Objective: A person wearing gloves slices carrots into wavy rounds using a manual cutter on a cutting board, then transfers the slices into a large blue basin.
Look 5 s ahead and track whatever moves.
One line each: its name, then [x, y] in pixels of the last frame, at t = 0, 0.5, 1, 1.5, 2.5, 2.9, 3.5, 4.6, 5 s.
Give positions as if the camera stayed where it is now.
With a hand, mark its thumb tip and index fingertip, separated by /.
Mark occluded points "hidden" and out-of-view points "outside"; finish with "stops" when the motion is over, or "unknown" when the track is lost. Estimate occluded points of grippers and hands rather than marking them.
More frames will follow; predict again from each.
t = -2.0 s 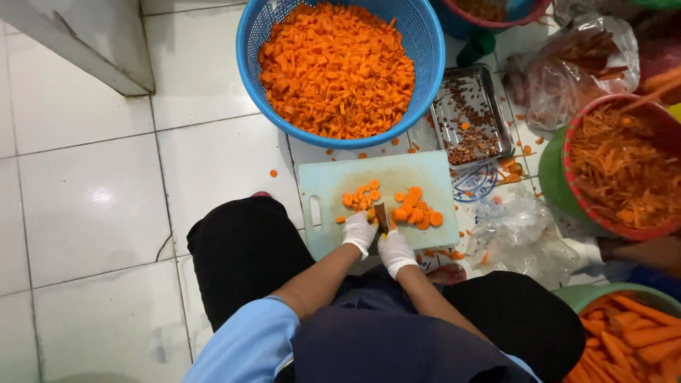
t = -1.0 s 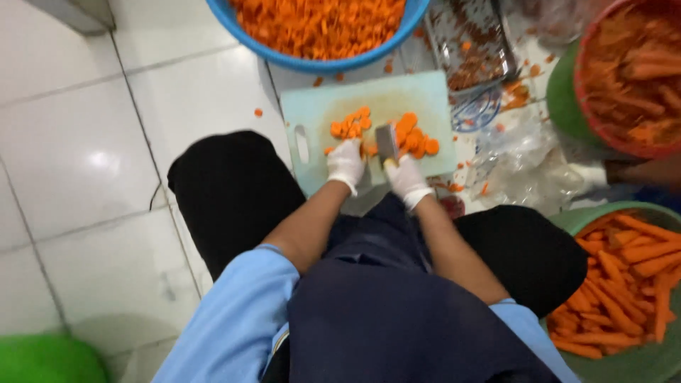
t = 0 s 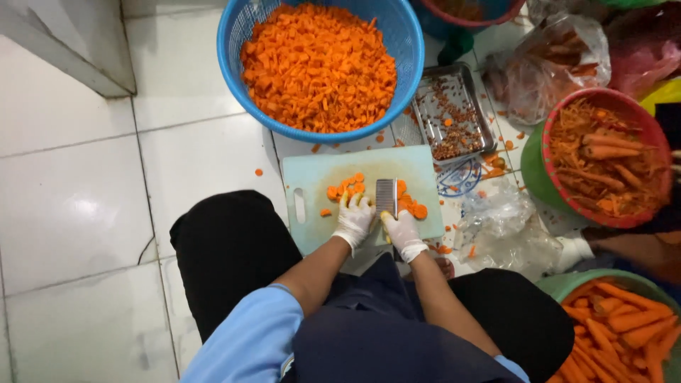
wavy metal crinkle cutter: [386, 199] [375, 194] [389, 198] [419, 204] [372, 193] [370, 198] [455, 191] [486, 195] [475, 194]
pile of wavy carrot rounds: [411, 203] [411, 203] [384, 208] [398, 204] [404, 200] stops
left hand: [375, 207]/[371, 208] [356, 196]/[349, 184] [367, 178]/[360, 177] [369, 186]/[368, 185] [365, 193]/[363, 187] [364, 189]/[364, 188] [379, 189]/[375, 192] [381, 214]/[379, 210] [377, 208]/[377, 206]
right hand: [383, 210]/[390, 220] [375, 207]/[386, 211] [390, 213]/[398, 211] [417, 223]/[427, 224] [371, 204]/[382, 216] [373, 211]/[387, 197] [448, 212]/[455, 206] [474, 211]/[482, 210] [460, 212]/[471, 211]

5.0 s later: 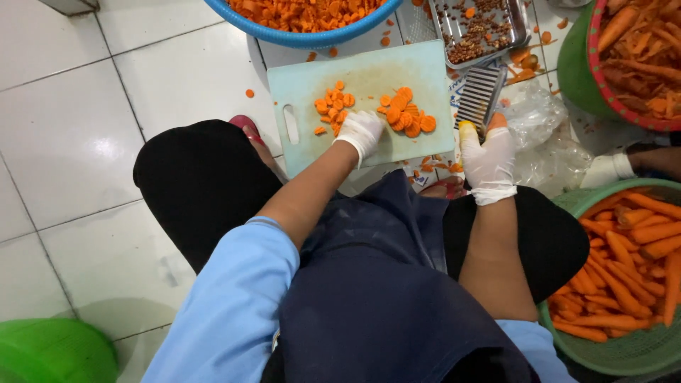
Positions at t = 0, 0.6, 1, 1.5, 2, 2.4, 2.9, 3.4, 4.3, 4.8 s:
wavy metal crinkle cutter: [479, 99] [443, 103] [396, 126] [374, 134] [368, 134] [418, 108] [435, 102] [446, 98] [451, 93] [453, 91]
left hand: [373, 129]/[373, 126] [379, 128]/[380, 128] [371, 151]/[366, 143] [373, 144]/[365, 141] [372, 143]/[366, 143] [379, 146]/[370, 137] [392, 136]/[387, 139] [366, 124]/[361, 117] [409, 116]/[405, 121] [388, 127]/[387, 130]
right hand: [459, 123]/[473, 121] [429, 128]/[447, 122] [397, 141]/[409, 146] [378, 151]/[388, 150] [368, 150]/[384, 140] [414, 131]/[426, 129] [426, 128]/[441, 122] [436, 125]/[451, 121] [436, 120]/[457, 111] [437, 117]/[455, 112]

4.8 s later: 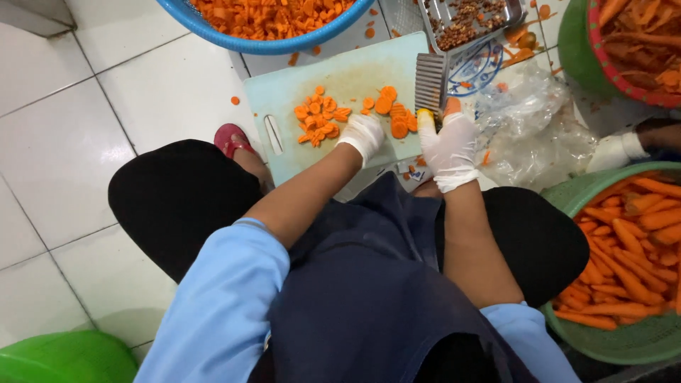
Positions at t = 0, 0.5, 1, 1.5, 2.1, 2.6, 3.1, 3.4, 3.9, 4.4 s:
wavy metal crinkle cutter: [431, 85] [437, 84] [430, 84] [417, 92] [376, 134] [368, 129] [367, 135] stops
left hand: [375, 123]/[374, 127] [364, 125]/[365, 126] [372, 123]/[370, 124] [372, 123]/[372, 122] [365, 149]/[358, 137] [362, 148]/[354, 141] stops
right hand: [417, 115]/[436, 107] [421, 113]/[440, 104] [417, 115]/[443, 102] [409, 120]/[428, 108] [379, 153]/[391, 150] [369, 147]/[384, 157] [371, 152]/[385, 147] [367, 153]/[381, 146] [362, 151]/[380, 157] [366, 155]/[381, 154]

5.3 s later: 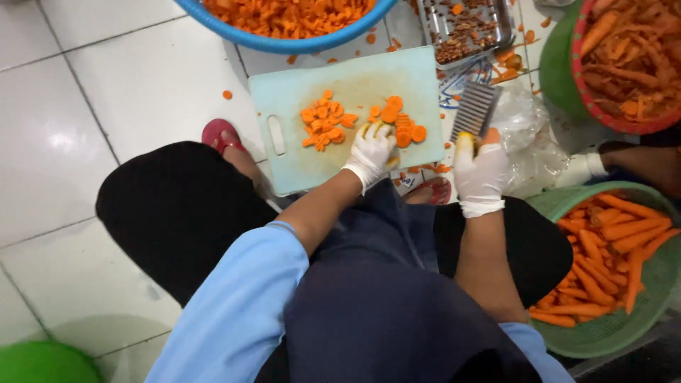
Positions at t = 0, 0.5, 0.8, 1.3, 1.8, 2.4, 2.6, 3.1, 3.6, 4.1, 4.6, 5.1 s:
wavy metal crinkle cutter: [475, 111] [488, 111] [496, 111] [499, 110] [502, 106] [505, 108] [503, 106] [501, 106] [496, 107] [493, 108] [480, 108] [424, 120]
pile of wavy carrot rounds: [400, 121] [400, 121] [400, 121] [400, 121] [413, 130] [413, 128] [415, 127] [407, 126] stops
left hand: [395, 158]/[392, 138] [365, 133]/[362, 134] [389, 122]/[397, 110] [402, 100]/[403, 102] [411, 125]/[411, 128] [407, 118]/[406, 121] [409, 112]/[407, 119] [389, 129]/[394, 123] [385, 146]/[382, 131] [392, 129]/[391, 134] [395, 126]/[393, 131] [365, 133]/[365, 132]
right hand: [464, 138]/[473, 134] [471, 137]/[482, 137] [474, 137]/[488, 136] [478, 136]/[491, 134] [479, 132]/[495, 133] [480, 131]/[497, 134] [480, 132]/[493, 133] [479, 134]/[493, 132] [475, 132]/[490, 132] [473, 134]/[487, 133] [465, 133]/[478, 129] [419, 146]/[435, 145]

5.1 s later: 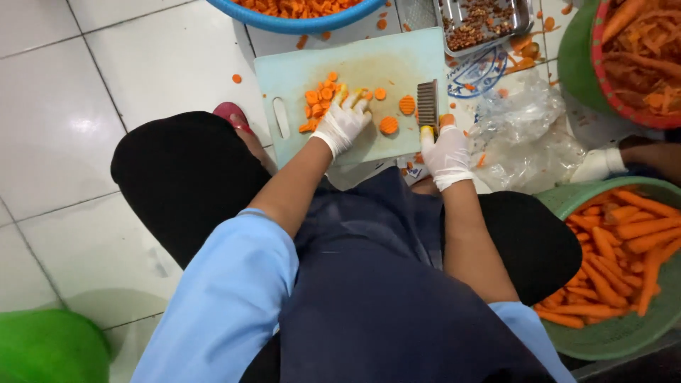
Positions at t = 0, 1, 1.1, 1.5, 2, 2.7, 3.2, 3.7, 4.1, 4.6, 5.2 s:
wavy metal crinkle cutter: [428, 104] [393, 117] [394, 116] [390, 123] [386, 117] [421, 105] [483, 79] [507, 70] [510, 70] [464, 81] [401, 105]
pile of wavy carrot rounds: [408, 106] [408, 106] [408, 106] [408, 106] [408, 106] [408, 106] [408, 106] [428, 105] hidden hidden hidden
left hand: [367, 117]/[366, 116] [388, 128]/[380, 123] [389, 129]/[382, 124] [387, 129]/[381, 126] [386, 127]/[380, 124] [389, 127]/[381, 122] [414, 128]/[412, 130] [431, 110]/[433, 109] [428, 92]/[425, 102] [401, 105]/[402, 109] [385, 122]/[389, 112]
right hand: [421, 131]/[438, 131] [397, 132]/[407, 147] [394, 133]/[404, 148] [390, 146]/[407, 132] [384, 134]/[397, 150] [416, 123]/[427, 126] [465, 106]/[477, 103] [482, 93]/[502, 89] [487, 97]/[501, 93] [451, 107]/[468, 105] [398, 122]/[410, 136]

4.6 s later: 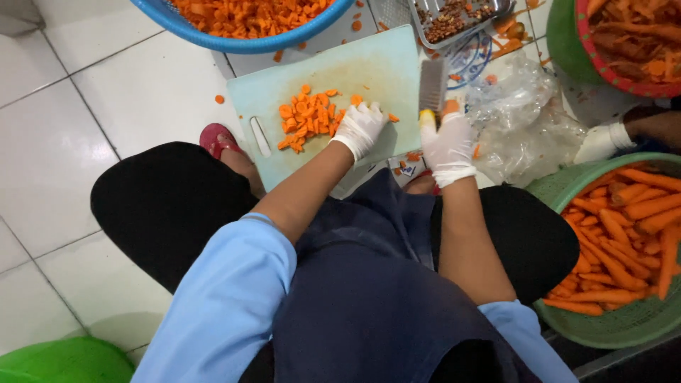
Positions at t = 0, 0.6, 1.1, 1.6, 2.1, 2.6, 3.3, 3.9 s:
wavy metal crinkle cutter: [432, 86] [376, 114] [371, 117] [372, 118] [368, 118] [435, 88] outside outside
pale blue cutting board: [328, 106] [328, 106] [328, 106] [328, 106] [328, 106] [341, 120] [309, 65] [173, 3]
pile of chopped carrot pieces: [309, 117] [309, 117] [309, 117] [309, 117] [309, 117] [309, 117] [295, 63] outside
left hand: [376, 114]/[378, 118] [365, 131]/[367, 121] [364, 119]/[362, 125] [357, 122]/[360, 123] [356, 116]/[360, 122] [317, 114]/[276, 112] [188, 93]/[199, 93] [122, 32]/[127, 34]
right hand: [422, 113]/[440, 109] [374, 132]/[389, 144] [371, 135]/[385, 132] [371, 135]/[386, 134] [365, 140]/[378, 138] [422, 110]/[441, 109] [442, 18]/[451, 7] [224, 28]/[232, 6]

